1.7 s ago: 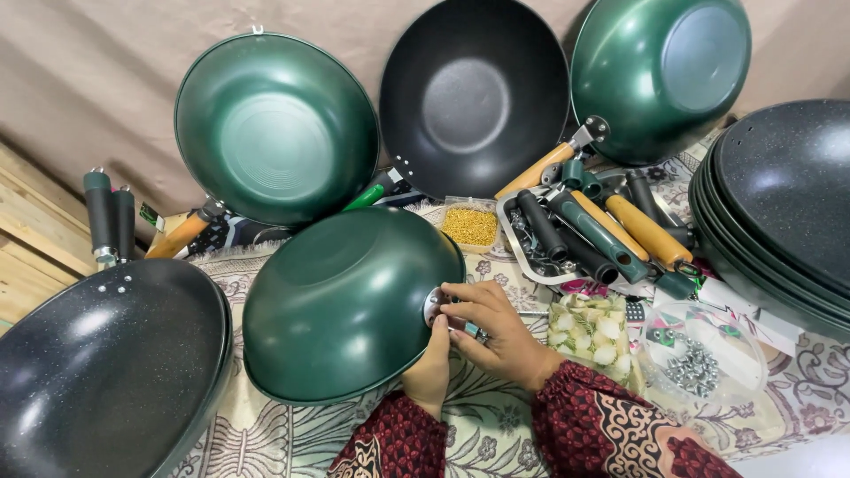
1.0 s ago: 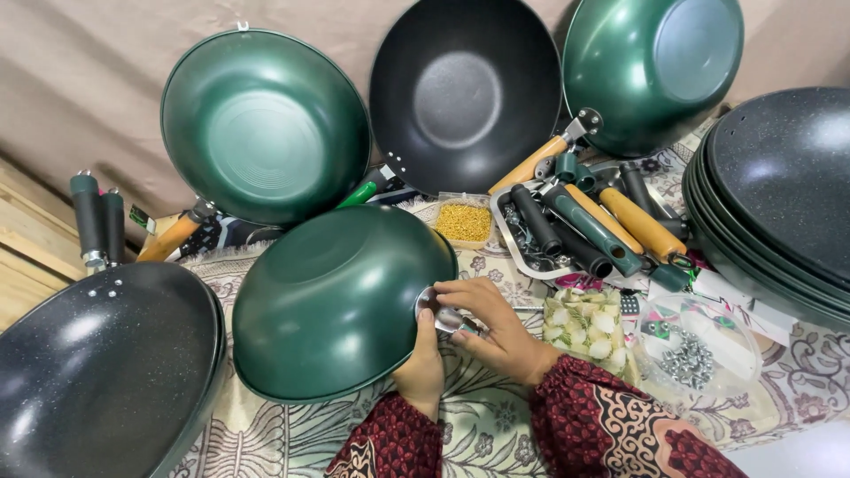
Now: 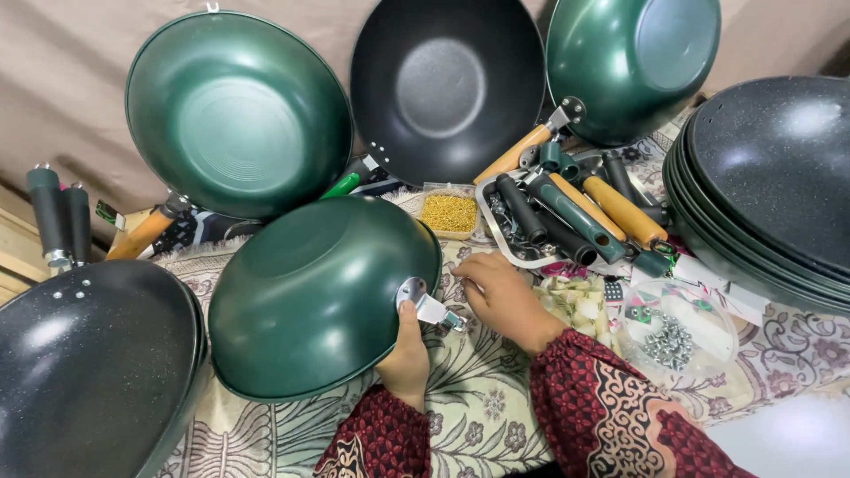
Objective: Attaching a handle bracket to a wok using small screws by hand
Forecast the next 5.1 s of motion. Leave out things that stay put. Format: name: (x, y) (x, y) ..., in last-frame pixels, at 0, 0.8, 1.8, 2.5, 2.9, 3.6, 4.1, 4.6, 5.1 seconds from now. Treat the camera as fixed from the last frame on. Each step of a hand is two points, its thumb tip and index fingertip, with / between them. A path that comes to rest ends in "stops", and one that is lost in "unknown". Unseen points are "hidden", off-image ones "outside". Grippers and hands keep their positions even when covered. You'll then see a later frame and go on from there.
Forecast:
right hand: (468, 284)/(453, 272) (446, 258)/(465, 258) (638, 342)/(649, 365) (648, 314)/(628, 309) (647, 321)/(632, 321) (412, 291)/(410, 284) (421, 297)/(418, 288) stops

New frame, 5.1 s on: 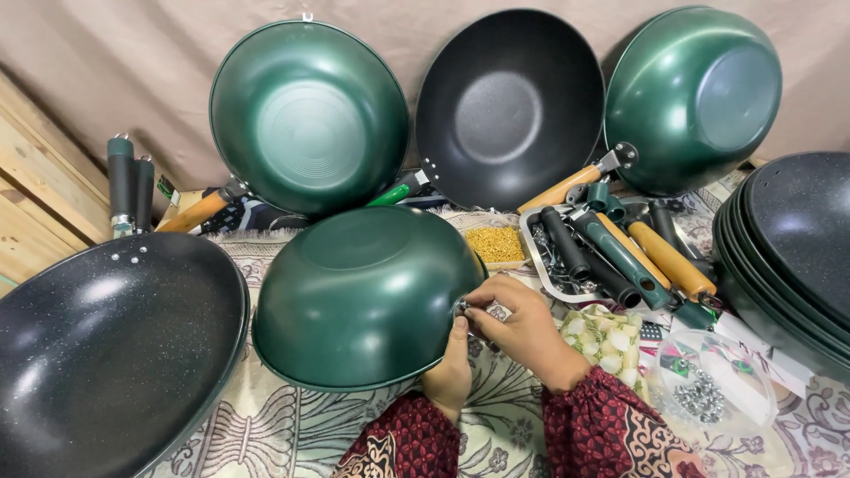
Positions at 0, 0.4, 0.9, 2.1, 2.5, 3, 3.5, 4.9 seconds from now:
right hand: (469, 308)/(464, 300) (466, 308)/(467, 306) (488, 301)/(464, 298) (498, 319)/(463, 300) (496, 318)/(463, 301) (477, 308)/(464, 300) (467, 309)/(461, 300) (468, 308)/(473, 298)

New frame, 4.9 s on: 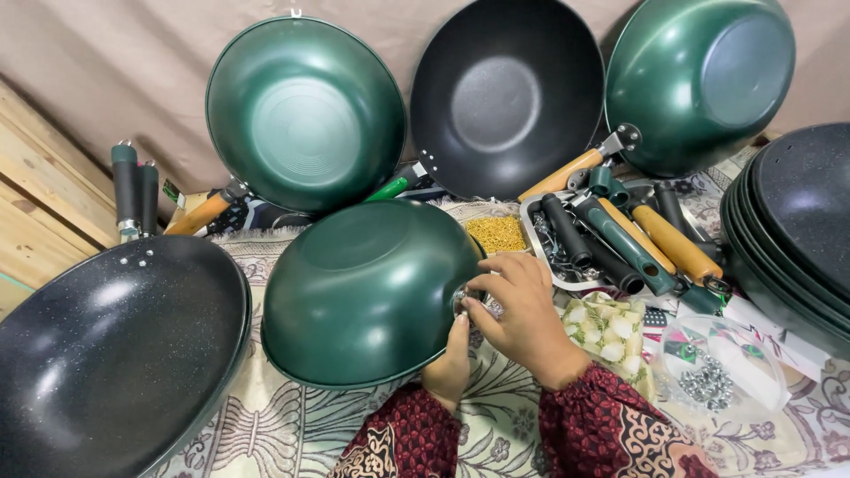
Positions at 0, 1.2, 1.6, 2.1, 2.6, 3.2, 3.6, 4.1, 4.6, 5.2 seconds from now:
metal handle bracket: (467, 303) (467, 306) (464, 305) (466, 307) (466, 304) (463, 307) (465, 314) (461, 320) (456, 315) (465, 312)
left hand: (462, 314)/(449, 289) (463, 321)/(452, 296) (464, 320)/(451, 291) (470, 314)/(455, 298) (470, 316)/(453, 295) (465, 316)/(449, 295) (449, 351)/(431, 334) (444, 341)/(427, 326) (447, 343)/(430, 328) (452, 337)/(462, 343)
right hand: (466, 301)/(471, 290) (471, 298)/(469, 294) (468, 299)/(466, 295) (467, 297)/(467, 296) (471, 298)/(464, 291) (466, 297)/(461, 293) (493, 307)/(480, 286) (484, 314)/(458, 297) (471, 311)/(457, 296) (474, 311)/(469, 289)

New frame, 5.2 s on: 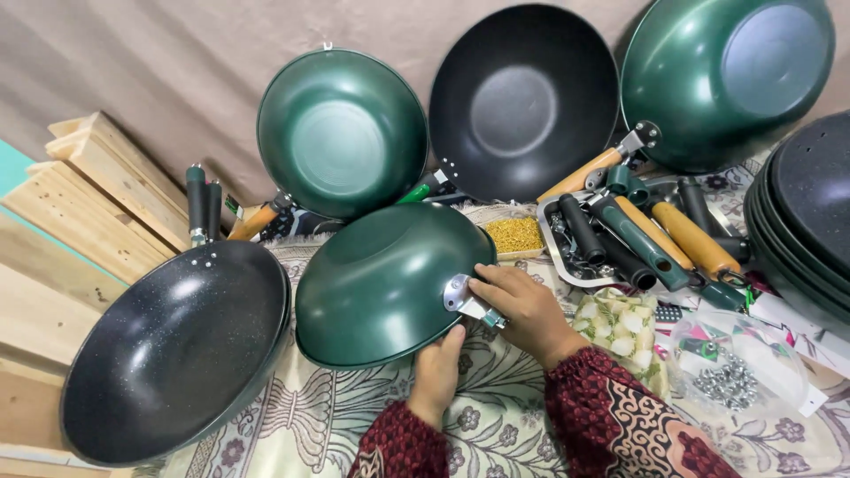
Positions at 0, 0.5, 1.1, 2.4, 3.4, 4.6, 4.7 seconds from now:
green wok without a handle: (393, 284) (397, 306) (416, 334) (412, 344) (397, 346) (388, 346) (387, 345)
metal handle bracket: (470, 304) (473, 328) (505, 368) (505, 383) (492, 388) (474, 396) (471, 395)
left hand: (460, 327)/(473, 336) (442, 375)/(443, 328) (444, 397)/(463, 355) (445, 407)/(474, 375) (429, 409)/(455, 377) (412, 424)/(437, 392) (409, 426)/(434, 393)
right hand: (480, 303)/(472, 282) (495, 321)/(476, 305) (544, 362)/(525, 340) (573, 367)/(567, 348) (726, 365)/(717, 377) (529, 388)/(532, 382) (499, 380)/(506, 375)

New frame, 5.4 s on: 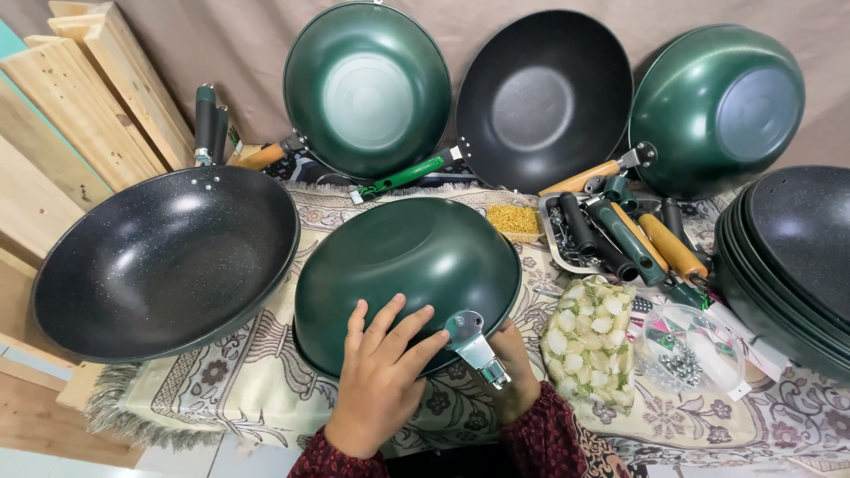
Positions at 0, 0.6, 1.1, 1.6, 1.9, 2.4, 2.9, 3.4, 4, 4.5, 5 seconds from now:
green wok without a handle: (406, 287) (407, 288) (408, 290) (406, 291) (414, 281) (412, 248) (401, 255) (390, 255) (389, 251) stops
metal handle bracket: (475, 348) (475, 349) (475, 348) (472, 349) (491, 329) (496, 273) (482, 292) (472, 293) (477, 292) (485, 292) (485, 284)
left hand: (407, 363)/(443, 336) (407, 364)/(445, 336) (441, 421)/(461, 404) (463, 359)/(463, 335) (477, 315)/(484, 297) (479, 262)/(470, 243) (464, 286)/(468, 271) (455, 284)/(470, 274) (461, 284)/(472, 273) (468, 285)/(480, 272) (467, 274)/(493, 268)
right hand: (471, 320)/(464, 306) (496, 332)/(473, 308) (489, 330)/(481, 301) (488, 331)/(483, 307) (500, 311)/(497, 304) (503, 257)/(504, 264) (496, 271)/(498, 285) (583, 281)/(576, 269) (690, 339)/(668, 335) (694, 360)/(658, 352) (676, 352)/(673, 364)

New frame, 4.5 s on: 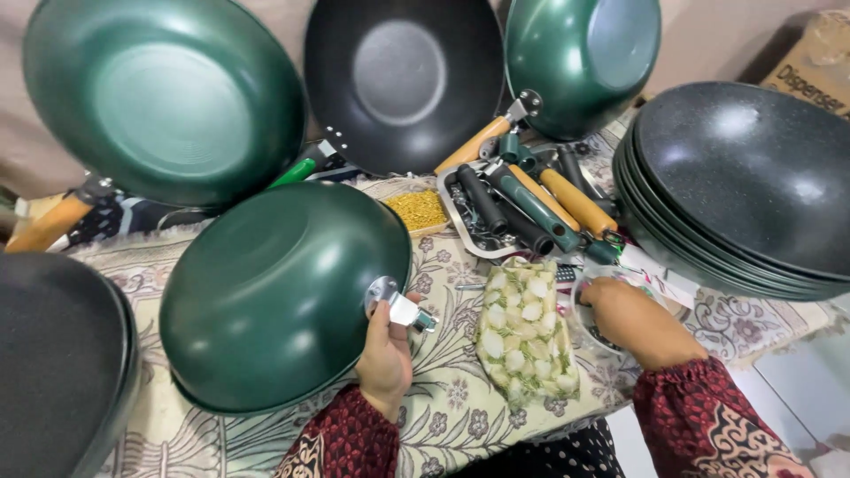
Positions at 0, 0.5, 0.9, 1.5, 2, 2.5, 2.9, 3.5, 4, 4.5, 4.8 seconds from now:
green wok without a handle: (284, 297) (278, 296) (261, 307) (247, 306) stops
metal handle bracket: (400, 307) (396, 304) (383, 312) (368, 311) stops
left hand: (379, 307)/(389, 286) (373, 300)/(399, 283) (362, 305)/(388, 289) (348, 306)/(337, 273) (356, 308)/(356, 281) (354, 308)/(356, 279) (355, 309)/(356, 279) (352, 312)/(350, 279) (353, 308)/(365, 284) (355, 310)/(358, 284) (349, 309)/(355, 282)
right hand: (613, 313)/(580, 313) (596, 311)/(597, 324) (492, 298)/(481, 290) (384, 283)/(372, 279) (375, 290)/(367, 288) (380, 294)/(371, 287) (374, 297)/(370, 286) (370, 294)/(377, 293) (375, 290)/(371, 285) (370, 294)/(371, 290) (375, 286)/(370, 279)

